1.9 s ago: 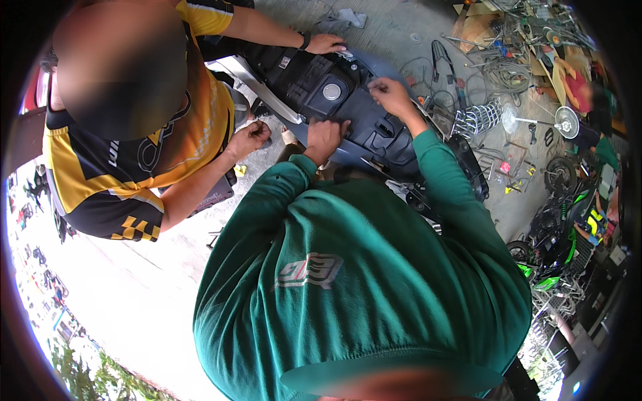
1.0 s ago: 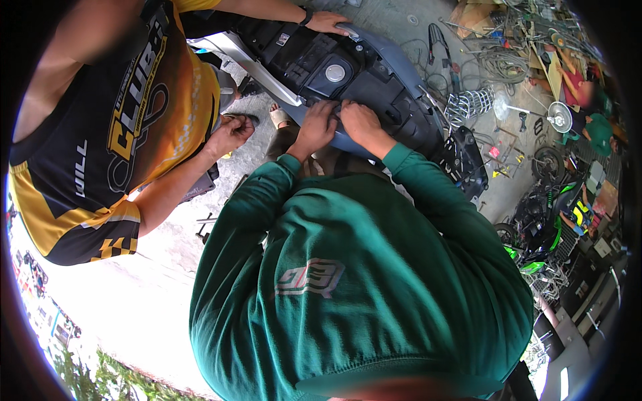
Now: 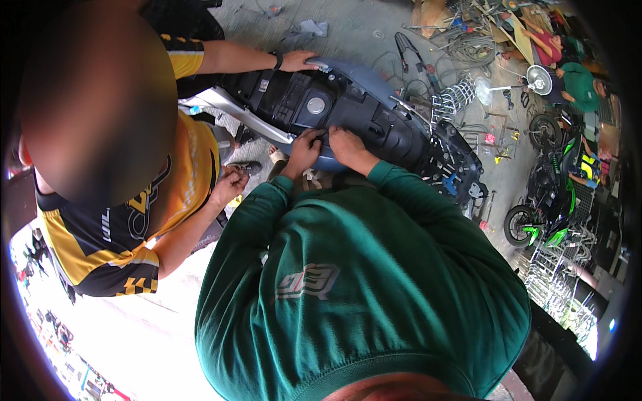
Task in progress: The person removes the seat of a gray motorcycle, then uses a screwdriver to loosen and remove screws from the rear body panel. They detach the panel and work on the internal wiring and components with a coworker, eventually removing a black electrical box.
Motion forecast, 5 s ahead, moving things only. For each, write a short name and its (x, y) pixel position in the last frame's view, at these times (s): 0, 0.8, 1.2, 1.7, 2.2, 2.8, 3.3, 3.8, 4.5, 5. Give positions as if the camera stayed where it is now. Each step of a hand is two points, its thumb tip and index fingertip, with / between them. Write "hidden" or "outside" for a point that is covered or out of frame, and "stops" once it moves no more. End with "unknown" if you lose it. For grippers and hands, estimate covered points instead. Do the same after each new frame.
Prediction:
left hand: (317, 142)/(322, 131) (306, 127)/(312, 123) (308, 125)/(314, 126) (305, 121)/(311, 125) (316, 127)/(319, 125) (322, 115)/(323, 116) (321, 113)/(323, 117) (325, 137)/(326, 124) (348, 108)/(323, 90) (336, 95)/(330, 94)
right hand: (335, 144)/(336, 135) (316, 135)/(323, 132) (320, 139)/(324, 133) (316, 135)/(319, 136) (326, 133)/(329, 138) (335, 129)/(339, 125) (332, 129)/(339, 124) (358, 119)/(356, 131) (365, 140)/(367, 137) (376, 137)/(378, 138)

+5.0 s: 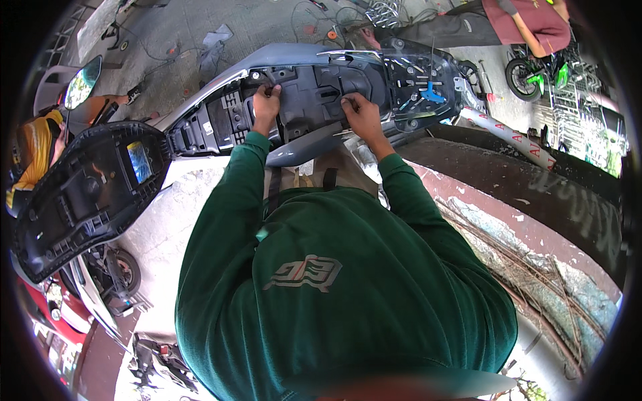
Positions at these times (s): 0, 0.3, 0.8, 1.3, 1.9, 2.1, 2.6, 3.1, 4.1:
black plastic battery cover: (308, 99) (306, 99) (314, 99) (370, 131) (367, 167) (385, 177) (397, 192) (378, 170) (365, 189)
left hand: (278, 85)/(272, 87) (272, 86)/(266, 85) (278, 88)/(267, 82) (363, 172)/(372, 163) (340, 168)/(337, 152) (346, 177)/(340, 162) (301, 191)/(301, 183) (305, 275)/(303, 246) (247, 260)/(257, 236)
right hand: (344, 102)/(346, 100) (344, 99)/(347, 98) (346, 99)/(348, 98) (368, 97)/(360, 96) (418, 147)/(394, 143) (411, 169)/(415, 159) (400, 184)/(407, 186) (377, 178)/(380, 177) (365, 193)/(373, 201)

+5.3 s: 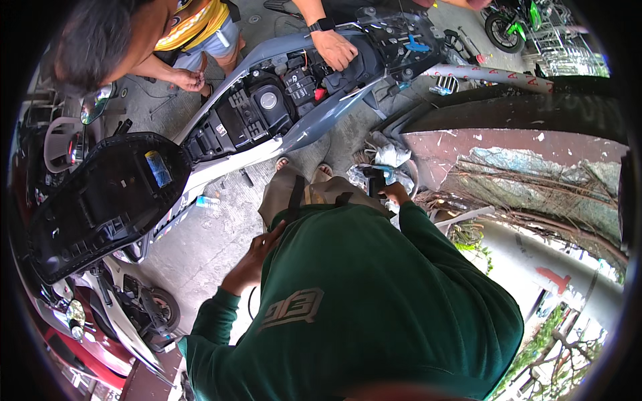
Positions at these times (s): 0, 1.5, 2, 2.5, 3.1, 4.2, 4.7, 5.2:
left hand: (277, 268)/(285, 235) (220, 80)/(211, 74) (244, 70)/(240, 59) (235, 63)/(233, 56) (243, 56)/(244, 47) (250, 54)/(248, 48) (242, 36)/(244, 35) (287, 122)/(295, 118)
right hand: (377, 193)/(386, 196) (384, 184)/(389, 189) (379, 189)/(383, 197) (374, 194)/(376, 203) (374, 194)/(377, 203) (373, 190)/(376, 202) (375, 196)/(378, 206) (377, 191)/(380, 199)

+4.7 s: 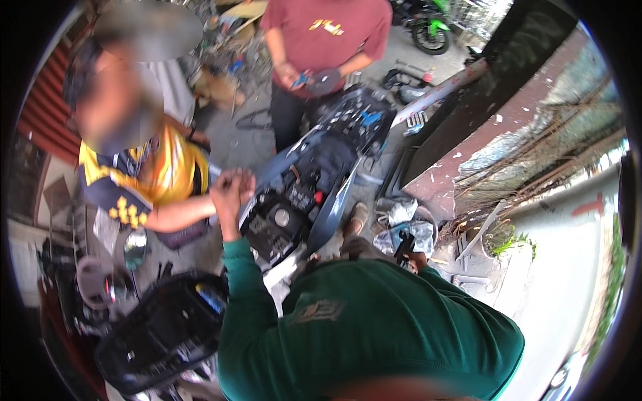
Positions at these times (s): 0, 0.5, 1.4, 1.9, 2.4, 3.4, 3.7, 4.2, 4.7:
black plastic battery cover: (404, 248) (403, 241) hidden hidden (412, 253) (418, 201) (421, 211) (424, 228) (420, 222)
left hand: (240, 174)/(241, 173) (306, 235)/(310, 230) (490, 264)/(479, 252) (505, 302)/(499, 297) (351, 220)/(356, 222) (336, 157)/(334, 150) (319, 154)/(317, 151) (326, 160)/(316, 157) (316, 182)/(320, 178)
right hand: (402, 254)/(410, 261) (402, 249)/(408, 254) (400, 250)/(406, 251) (409, 262)/(414, 265) (408, 260)/(412, 266) (419, 204)/(424, 210) (422, 217)/(427, 221) (423, 233)/(427, 239) (420, 228)/(425, 234)

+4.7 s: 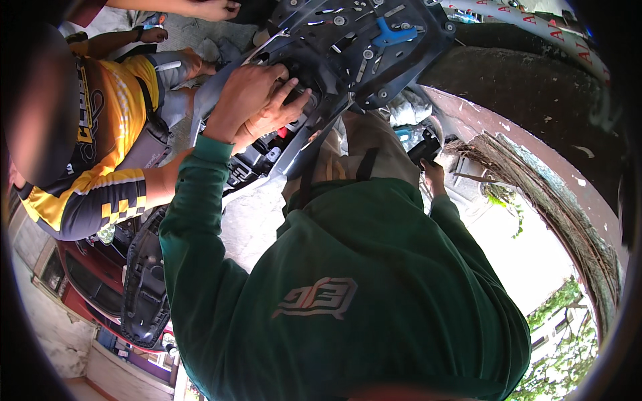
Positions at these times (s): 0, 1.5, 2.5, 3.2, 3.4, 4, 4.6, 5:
black plastic battery cover: (424, 149) (394, 146) (400, 146) (403, 144) (401, 144) (397, 143) (407, 143) (411, 142)
left hand: (287, 106)/(295, 99) (296, 103)/(303, 91) (289, 124)/(290, 109) (284, 121)/(286, 107) (283, 122)/(286, 108) (284, 120)/(287, 105) (297, 124)/(306, 104) (304, 118)/(310, 102)
right hand: (421, 159)/(424, 163) (392, 154)/(395, 156) (395, 154)/(399, 157) (395, 151)/(398, 155) (394, 151)/(397, 154) (392, 151)/(397, 153) (404, 152)/(409, 154) (407, 150)/(413, 154)

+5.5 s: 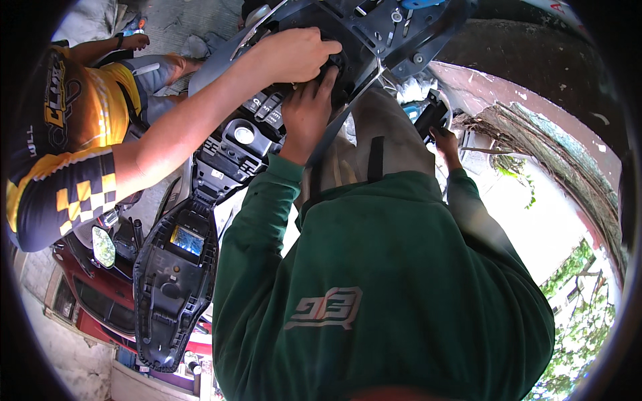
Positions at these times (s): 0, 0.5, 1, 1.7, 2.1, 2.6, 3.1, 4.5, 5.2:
black plastic battery cover: (433, 116) (440, 130) (436, 109) (443, 103) (443, 107) (444, 105) (443, 110) (455, 106) (457, 114)
left hand: (325, 85)/(336, 68) (328, 82)/(339, 62) (344, 66)/(336, 60) (338, 63)/(327, 59) (326, 62)/(322, 60) (329, 61)/(324, 58) (329, 60)/(326, 56) (320, 86)/(332, 71) (328, 80)/(342, 64)
right hand: (429, 128)/(435, 129) (437, 141)/(440, 144) (434, 121)/(439, 122) (443, 111)/(447, 112) (442, 115)/(447, 122) (443, 114)/(447, 119) (442, 118)/(446, 123) (456, 118)/(463, 121) (455, 128)/(464, 132)

